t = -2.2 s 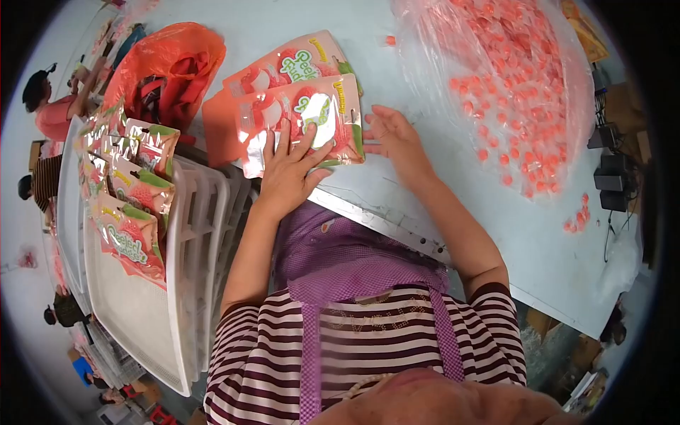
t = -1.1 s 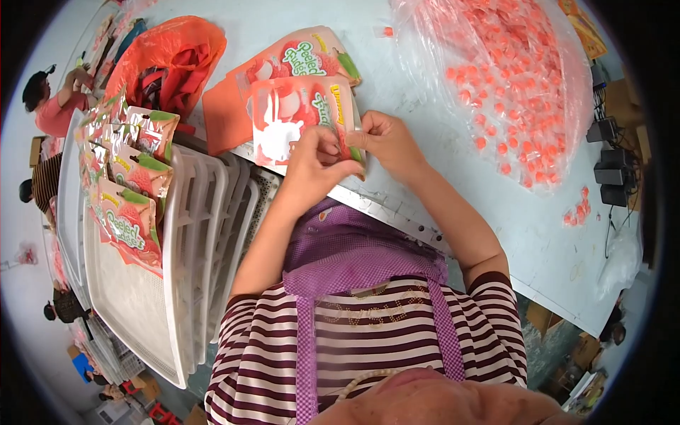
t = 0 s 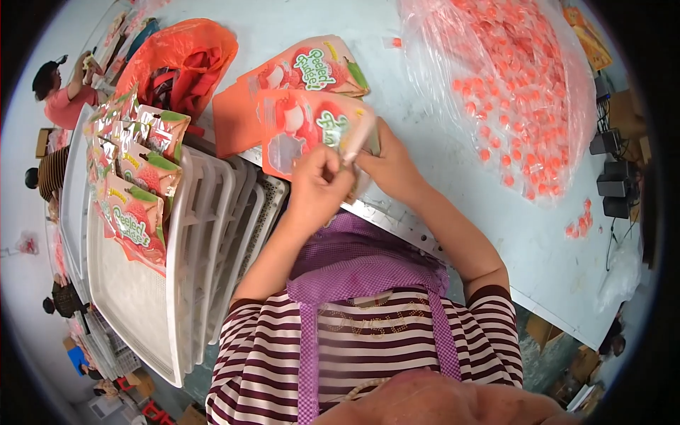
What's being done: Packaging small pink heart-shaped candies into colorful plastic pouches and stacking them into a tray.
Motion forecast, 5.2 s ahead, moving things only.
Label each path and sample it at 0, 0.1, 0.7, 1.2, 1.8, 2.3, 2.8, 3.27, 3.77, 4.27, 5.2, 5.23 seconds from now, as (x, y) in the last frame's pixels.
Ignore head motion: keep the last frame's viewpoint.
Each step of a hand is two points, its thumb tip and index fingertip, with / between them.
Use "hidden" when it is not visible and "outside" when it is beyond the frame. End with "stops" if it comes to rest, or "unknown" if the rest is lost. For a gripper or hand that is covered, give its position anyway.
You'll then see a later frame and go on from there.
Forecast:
pink lychee-print candy pouch: (312, 133) (317, 136) (319, 147) (324, 137) stops
left hand: (343, 168)/(330, 172) (338, 171)/(334, 162) (320, 180)/(319, 172) (356, 140)/(348, 136) (360, 140)/(351, 136) (362, 140)/(355, 136) (364, 140)/(357, 136) (367, 140)/(362, 136) (363, 143)/(357, 139) (365, 143)/(360, 136) stops
right hand: (352, 150)/(362, 152) (353, 149)/(355, 137) (359, 164)/(343, 151) (495, 142)/(507, 130) (470, 154)/(489, 139) (462, 134)/(479, 114) (456, 131)/(474, 110) (455, 142)/(471, 127) (487, 171)/(492, 165) (493, 164)/(497, 162) (448, 162)/(450, 147) (448, 165)/(449, 150)

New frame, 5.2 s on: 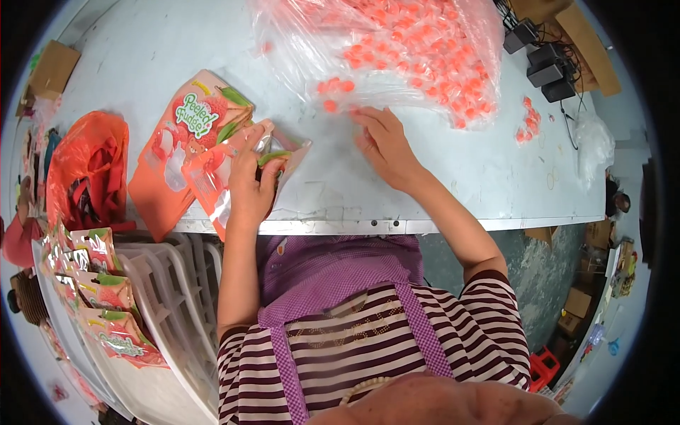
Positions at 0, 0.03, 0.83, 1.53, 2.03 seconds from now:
handful of wrapped pink candies: (361, 125) (361, 126) (357, 129) (355, 143) (347, 162)
right hand: (362, 136)/(357, 120) (363, 138)/(358, 123) (357, 138)/(351, 109) (349, 139)/(342, 118) (388, 95)/(379, 75)

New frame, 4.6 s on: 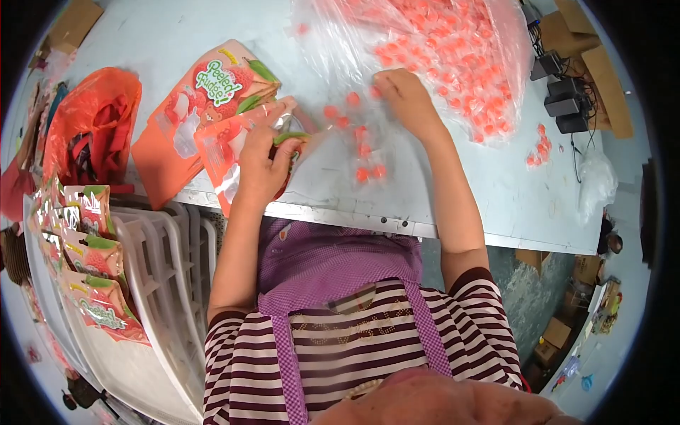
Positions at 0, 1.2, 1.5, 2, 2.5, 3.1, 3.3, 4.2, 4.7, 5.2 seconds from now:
pink lychee-print candy pouch: (249, 149) (249, 148) (248, 147) (240, 143) (240, 143) (239, 141) (234, 148) (237, 142) stops
left hand: (293, 142)/(282, 141) (272, 140)/(267, 143) (272, 141)/(268, 144) (242, 135)/(237, 132) (241, 134)/(233, 130) (232, 136)/(224, 124) (228, 139)/(222, 126) (233, 136)/(227, 123) stops
right hand: (376, 82)/(373, 79) (442, 161)/(445, 145) (480, 163)/(481, 151) (396, 199)/(398, 187) (341, 219)/(339, 200) (458, 185)/(465, 171) (517, 181)/(517, 169) (456, 181)/(465, 168) (466, 182)/(473, 169) (468, 180)/(474, 169)

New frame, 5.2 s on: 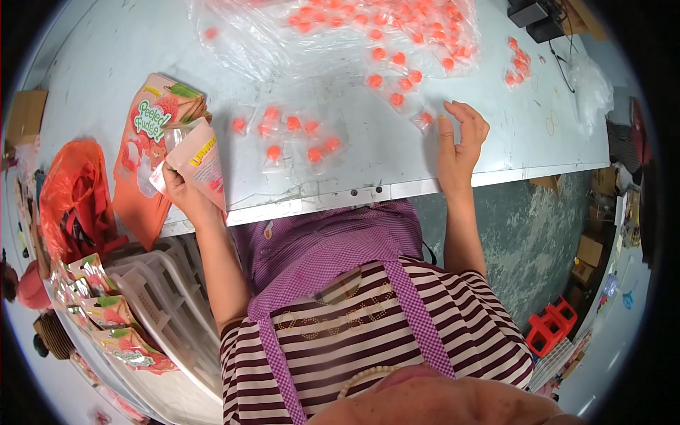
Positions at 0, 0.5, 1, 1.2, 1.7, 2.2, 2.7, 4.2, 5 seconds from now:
handful of wrapped pink candies: (287, 134) (287, 134) (287, 134) (287, 134) (287, 134) (287, 134) (287, 134) (287, 134) (326, 133)
right hand: (440, 120)/(444, 106) (418, 122)/(419, 104) (398, 107)/(401, 85) (393, 115)/(390, 92) (378, 95)/(374, 66) (365, 70)/(366, 46) (396, 71)/(397, 50) (413, 70)/(408, 50) (356, 168)/(341, 114)

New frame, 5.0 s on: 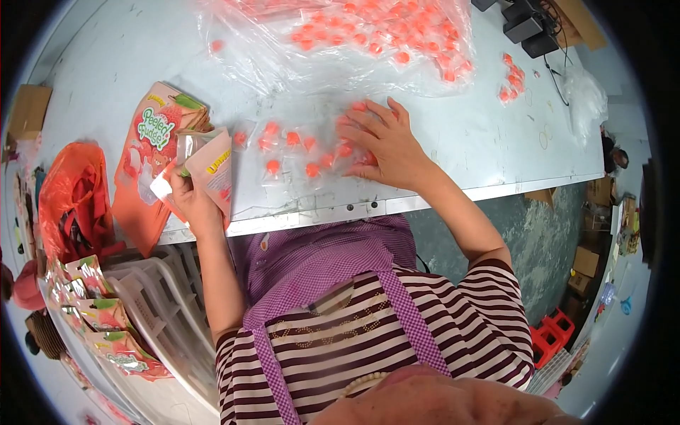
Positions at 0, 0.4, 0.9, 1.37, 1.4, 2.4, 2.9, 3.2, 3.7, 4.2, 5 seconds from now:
pink lychee-print candy pouch: (200, 172) (201, 172) (201, 183) (213, 176) (213, 175) (221, 166) (216, 180) (234, 182) (194, 185) (202, 187) (244, 172)
handful of wrapped pink candies: (324, 149) (321, 147) (333, 148) (292, 134) (287, 134) (276, 131) (276, 146) (277, 153) (277, 165) (280, 158) (279, 114)
left hand: (196, 166)/(193, 166) (201, 164)/(198, 168) (224, 169)/(219, 169) (267, 175)/(258, 166) (268, 175)/(258, 166) (276, 164)/(272, 155) (251, 164)/(242, 158) (250, 176)/(243, 176) (178, 196)/(171, 199) (190, 202)/(179, 202) (275, 159)/(268, 155)
right hand: (352, 183)/(339, 130) (343, 177)/(334, 137) (360, 144)/(360, 135) (295, 86)/(279, 110) (288, 91)/(274, 114) (265, 104)/(258, 96) (255, 197)/(239, 152) (255, 219)/(249, 174) (266, 193)/(240, 140) (296, 187)/(270, 161) (318, 80)/(269, 88)

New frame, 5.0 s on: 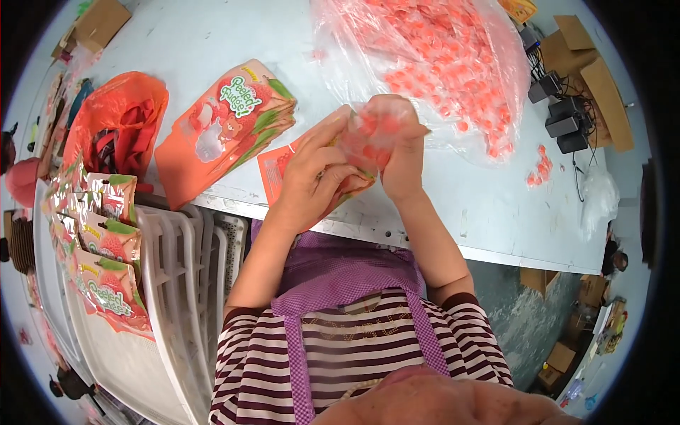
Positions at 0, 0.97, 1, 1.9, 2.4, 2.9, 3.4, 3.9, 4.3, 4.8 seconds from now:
pink lychee-print candy pouch: (317, 170) (314, 170) (314, 168) (257, 198) (268, 180) (274, 200) (266, 209) (257, 231) (265, 229) (283, 247)
handful of wrapped pink candies: (372, 134) (332, 152) (332, 152) hidden hidden hidden hidden hidden hidden hidden
left hand: (347, 169)/(344, 164) (324, 167)/(322, 166) (327, 170)/(325, 168) (233, 212)/(233, 204) (248, 224)/(235, 183) (245, 236)/(243, 238) (249, 239)/(239, 226) (234, 253)/(222, 249) (248, 240)/(237, 232) (286, 251)/(275, 243)
right hand: (419, 121)/(371, 111) (358, 164)/(346, 122) (347, 185)/(339, 139) (312, 164)/(297, 105) (308, 152)/(319, 146) (308, 167)/(325, 166) (310, 169)/(315, 165) (301, 193)/(295, 181) (292, 186)/(290, 182) (317, 219)/(312, 212)

